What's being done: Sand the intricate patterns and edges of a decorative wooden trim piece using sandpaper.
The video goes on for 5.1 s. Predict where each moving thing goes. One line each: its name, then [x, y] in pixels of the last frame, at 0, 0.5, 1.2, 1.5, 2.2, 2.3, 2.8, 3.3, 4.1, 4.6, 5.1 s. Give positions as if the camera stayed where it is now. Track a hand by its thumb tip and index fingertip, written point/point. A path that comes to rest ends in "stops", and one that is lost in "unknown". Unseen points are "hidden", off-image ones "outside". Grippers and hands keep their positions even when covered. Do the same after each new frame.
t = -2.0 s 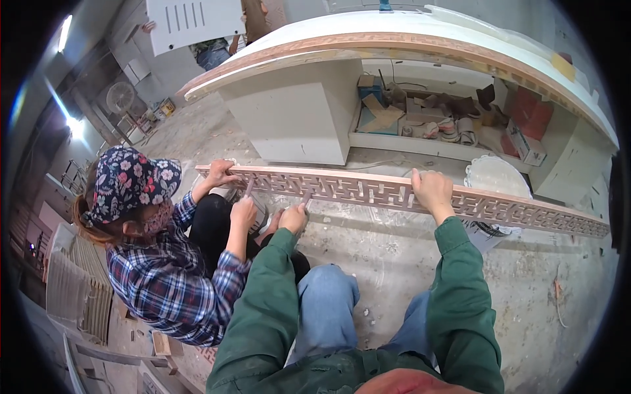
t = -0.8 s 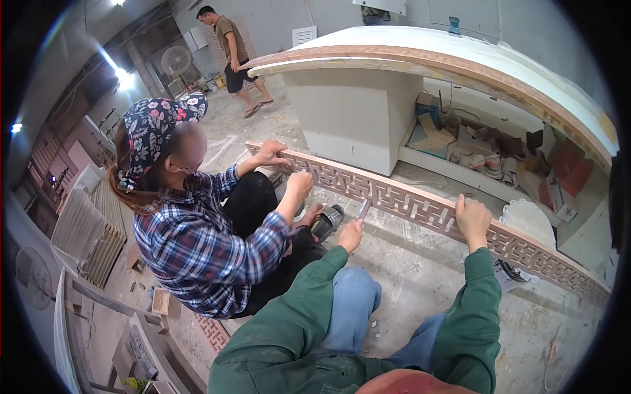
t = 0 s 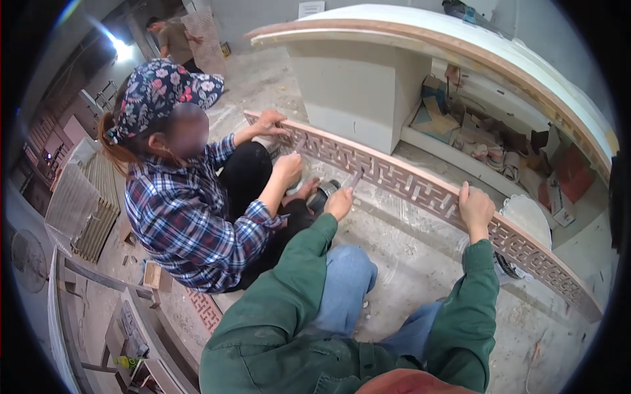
long wooden lattice trim piece: [434, 196] [435, 196] [434, 194] [432, 195] [431, 189] [430, 188] [426, 183] [425, 182] [428, 189] [425, 188] [436, 204]
sandpaper-wrapped wooden stick: [352, 185] [364, 192] [337, 228] [304, 151] [345, 192] [349, 190] [341, 173] [339, 173] [356, 179] [355, 171] [367, 189]
left hand: [354, 190]/[350, 198] [361, 192]/[355, 200] [336, 223]/[337, 238] [308, 152]/[312, 163] [343, 194]/[350, 200] [345, 192]/[350, 197] [347, 174]/[348, 164] [343, 176]/[353, 162] [353, 184]/[363, 168] [356, 179]/[366, 165] [361, 197]/[371, 180]
right hand: [467, 185]/[469, 198] [468, 184]/[472, 197] [469, 184]/[472, 197] [469, 184]/[471, 197] [465, 177]/[468, 192] [463, 175]/[467, 191] [458, 170]/[462, 186] [458, 169]/[462, 185] [460, 179]/[463, 192] [462, 181]/[465, 195] [471, 199]/[473, 210]

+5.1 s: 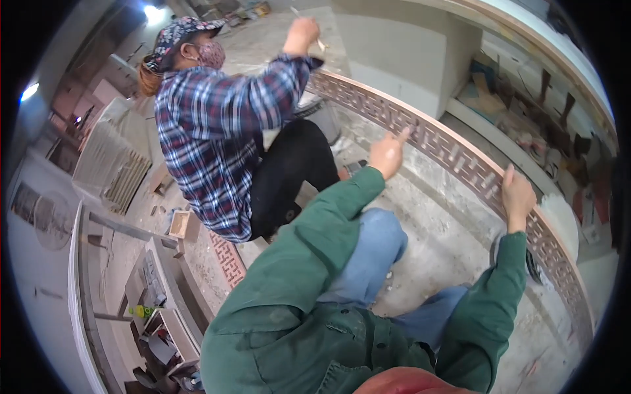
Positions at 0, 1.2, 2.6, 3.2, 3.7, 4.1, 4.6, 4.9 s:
long wooden lattice trim piece: [471, 167] [485, 179] [471, 157] [467, 155] [465, 153] stops
sandpaper-wrapped wooden stick: [399, 140] [376, 151] [411, 156] [381, 137] [361, 131] [346, 121] [345, 120] [348, 124]
left hand: [393, 148]/[405, 131] [374, 159]/[385, 147] [411, 159]/[425, 135] [381, 139]/[388, 127] [360, 133]/[371, 110] [350, 123]/[354, 110] [349, 122]/[355, 112] [349, 129]/[359, 115]

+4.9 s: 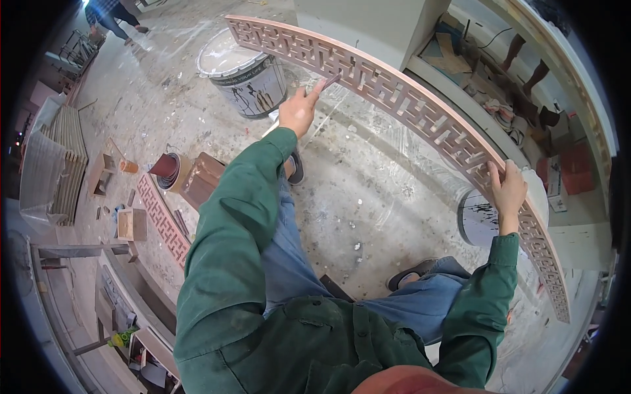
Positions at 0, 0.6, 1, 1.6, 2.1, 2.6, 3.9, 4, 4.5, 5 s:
long wooden lattice trim piece: [449, 131] [441, 124] [442, 126] [439, 123] stops
sandpaper-wrapped wooden stick: [312, 96] [332, 100] [332, 97] [314, 83] [328, 93] [318, 85] [331, 93] [335, 91] [312, 86] [319, 86]
left hand: [313, 102]/[325, 85] [329, 107]/[344, 90] [329, 100]/[335, 87] [316, 87]/[315, 86] [331, 90]/[330, 96] [325, 81]/[320, 94] [337, 85]/[326, 92] [340, 85]/[329, 97] [318, 78]/[318, 89] [332, 81]/[329, 95]
right hand: [493, 164]/[505, 173] [467, 151]/[484, 151] [468, 148]/[484, 150] [464, 147]/[483, 150] stops

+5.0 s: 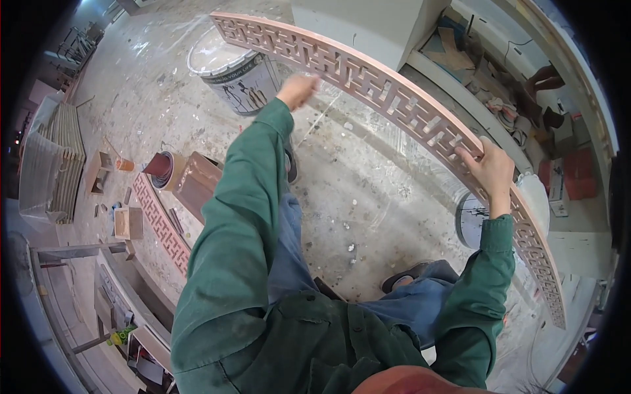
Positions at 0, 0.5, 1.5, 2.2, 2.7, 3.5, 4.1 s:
sandpaper-wrapped wooden stick: [309, 84] [304, 82] [312, 88] [299, 80] [305, 86] [329, 107] [309, 84]
left hand: [322, 78]/[319, 93] [322, 81]/[310, 90] [320, 82]/[311, 90] [309, 77]/[300, 84] [310, 85]/[300, 94] [344, 111]/[348, 79] [319, 86]/[310, 86]

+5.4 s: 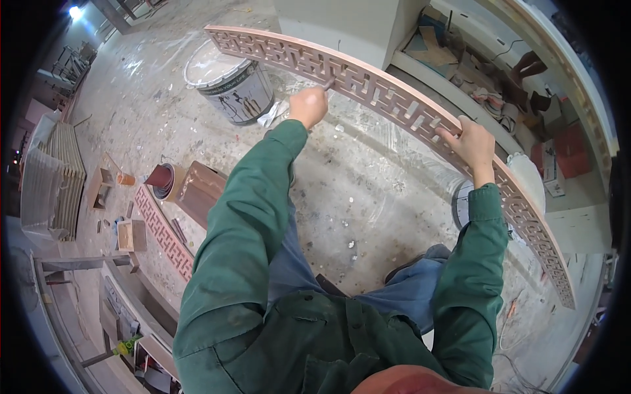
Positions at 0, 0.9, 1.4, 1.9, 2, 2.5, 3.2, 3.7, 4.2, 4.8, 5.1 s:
long wooden lattice trim piece: [417, 109] [418, 115] [421, 116] [420, 115] [417, 115] [414, 114] [415, 111] [414, 110] [403, 101] stops
sandpaper-wrapped wooden stick: [320, 93] [321, 90] [324, 83] [322, 85] [319, 92] [314, 96] [317, 98] [322, 108] [319, 103] [323, 94] [324, 102]
left hand: [326, 93]/[320, 95] [328, 87]/[322, 93] [331, 81]/[324, 85] [329, 88]/[321, 89] [325, 92]/[317, 93] [323, 94]/[320, 106] [322, 87]/[326, 101] [330, 91]/[333, 106] [326, 86]/[335, 102] [332, 79]/[333, 96] [336, 88]/[335, 105]
right hand: [440, 132]/[462, 134] [439, 134]/[461, 136] [441, 136]/[462, 138] [442, 134]/[463, 138] [439, 133]/[461, 137] [440, 136]/[459, 137] [440, 132]/[461, 135] [436, 130]/[458, 130] [423, 118]/[445, 119] stops

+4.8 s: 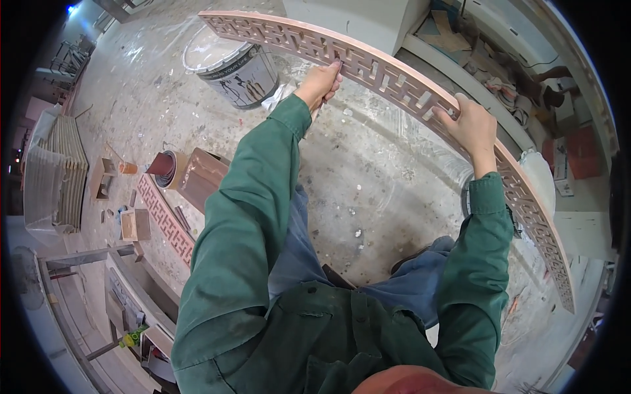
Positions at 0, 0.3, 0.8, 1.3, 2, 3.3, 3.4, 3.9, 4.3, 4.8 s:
sandpaper-wrapped wooden stick: [328, 79] [330, 87] [335, 83] [325, 79] [326, 78] [323, 73] [322, 75] [324, 80] [328, 83] [317, 87]
left hand: [339, 63]/[339, 80] [343, 72]/[342, 91] [345, 70]/[343, 87] [339, 67]/[338, 84] [340, 67]/[337, 86] [334, 66]/[324, 84] [331, 71]/[321, 89] [333, 75]/[322, 92] [336, 78]/[324, 97] [328, 87]/[313, 105]

